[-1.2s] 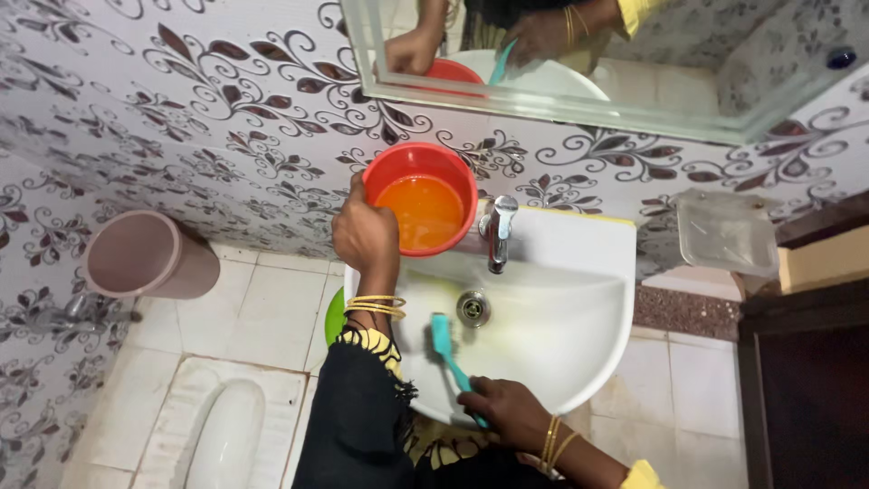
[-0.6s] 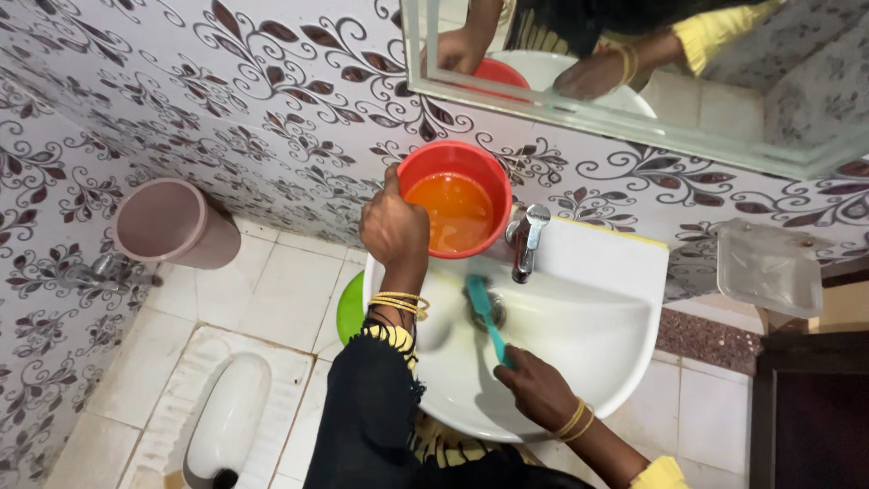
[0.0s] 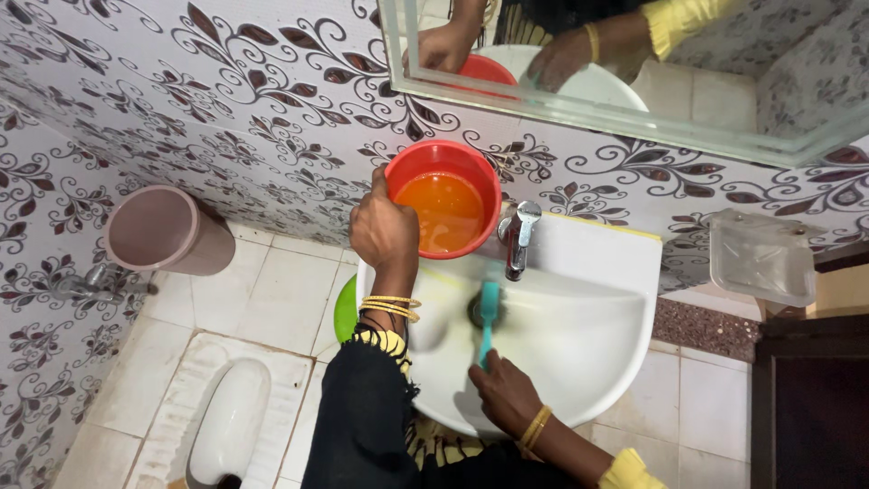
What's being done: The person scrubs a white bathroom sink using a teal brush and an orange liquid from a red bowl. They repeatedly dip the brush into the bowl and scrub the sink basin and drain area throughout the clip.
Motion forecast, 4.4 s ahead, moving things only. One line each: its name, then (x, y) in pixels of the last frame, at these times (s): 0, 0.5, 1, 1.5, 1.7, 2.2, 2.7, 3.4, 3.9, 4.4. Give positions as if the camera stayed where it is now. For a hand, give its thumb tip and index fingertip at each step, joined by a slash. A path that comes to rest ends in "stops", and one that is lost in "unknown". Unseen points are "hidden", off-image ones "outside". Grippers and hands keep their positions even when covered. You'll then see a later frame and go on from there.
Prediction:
teal scrub brush: (487, 326) (488, 326) (502, 311) (472, 300) (456, 300) (457, 306) (491, 372) (467, 335) (469, 340) (474, 339)
right hand: (488, 386)/(483, 379) (511, 392)/(505, 372) (539, 351)/(525, 330) (511, 344)/(499, 323) (495, 340)/(484, 326) (496, 346)/(484, 325) (563, 397)/(524, 382) (512, 370)/(493, 352) (498, 384)/(489, 370) (494, 383)/(488, 360)

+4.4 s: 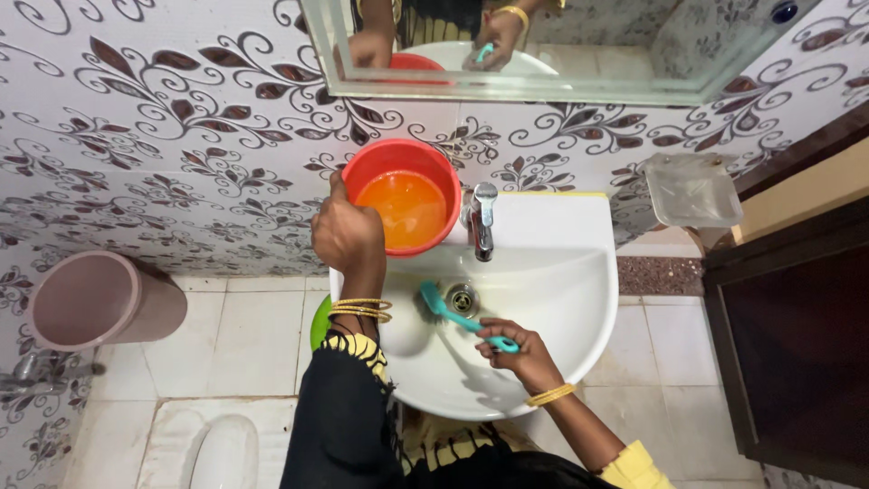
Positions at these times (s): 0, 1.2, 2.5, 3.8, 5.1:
teal scrub brush: (462, 321) (459, 351) (473, 323) (479, 367) (515, 311)
left hand: (353, 212)/(335, 175) (350, 209)/(338, 173) (348, 212)/(335, 176) (353, 207)/(335, 172) (363, 196)/(353, 166)
right hand: (490, 356)/(479, 336) (449, 396)/(454, 384) (501, 367)/(503, 358) (493, 402)/(496, 384) (475, 347)/(479, 339)

